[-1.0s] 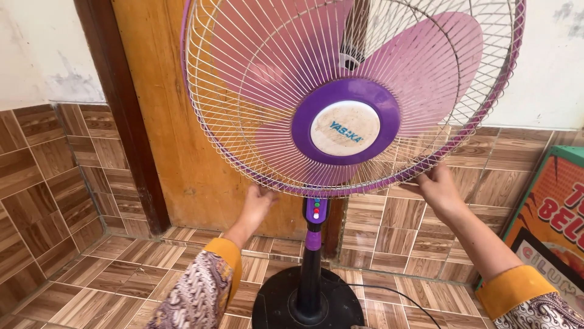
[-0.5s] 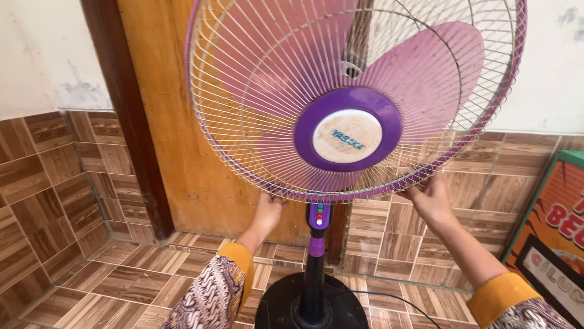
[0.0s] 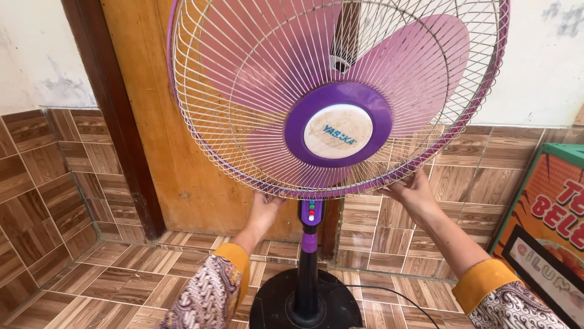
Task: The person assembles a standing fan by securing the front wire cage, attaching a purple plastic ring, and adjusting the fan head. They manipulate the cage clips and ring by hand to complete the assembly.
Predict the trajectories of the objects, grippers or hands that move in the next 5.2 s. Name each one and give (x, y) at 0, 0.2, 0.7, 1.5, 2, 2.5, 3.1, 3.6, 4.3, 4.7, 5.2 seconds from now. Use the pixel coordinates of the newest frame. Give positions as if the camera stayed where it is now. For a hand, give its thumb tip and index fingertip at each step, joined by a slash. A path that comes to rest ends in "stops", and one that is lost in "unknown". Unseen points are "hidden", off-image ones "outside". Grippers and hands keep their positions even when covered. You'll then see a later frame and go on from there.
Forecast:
purple standing fan with wire cage: (338, 116) (338, 115) (335, 118) (342, 114) (337, 111) (336, 115) (336, 100) (334, 83) outside outside outside
left hand: (278, 199)/(274, 189) (284, 199)/(283, 193) (300, 202)/(294, 196) (299, 200)/(291, 205) (235, 181)/(222, 156) (200, 150)/(193, 128) (184, 105)/(188, 97) outside outside outside outside
right hand: (391, 182)/(394, 167) (388, 183)/(386, 170) (375, 194)/(384, 174) (384, 184)/(381, 172) (426, 157)/(423, 143) (464, 128)/(452, 112) (480, 90)/(465, 80) (507, 3)/outside outside outside outside

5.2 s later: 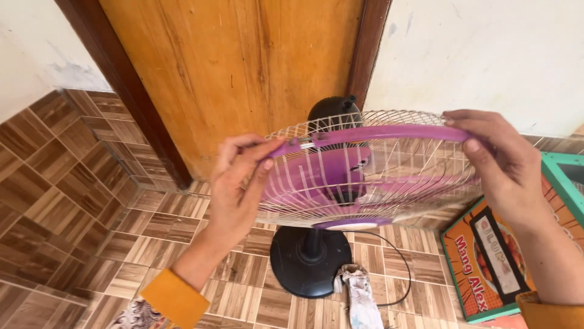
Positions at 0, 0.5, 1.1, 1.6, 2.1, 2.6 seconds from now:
purple standing fan with wire cage: (349, 190) (346, 203) (349, 207) (354, 209) stops
left hand: (270, 165)/(279, 145) (271, 223)/(220, 165) (265, 211)/(217, 156) (282, 291)/(226, 238) (286, 327)/(234, 274) (301, 320)/(248, 265)
right hand: (462, 140)/(449, 128) (448, 217)/(497, 148) (448, 226)/(498, 162) (535, 308)/(554, 246) outside/(496, 285) outside/(502, 271)

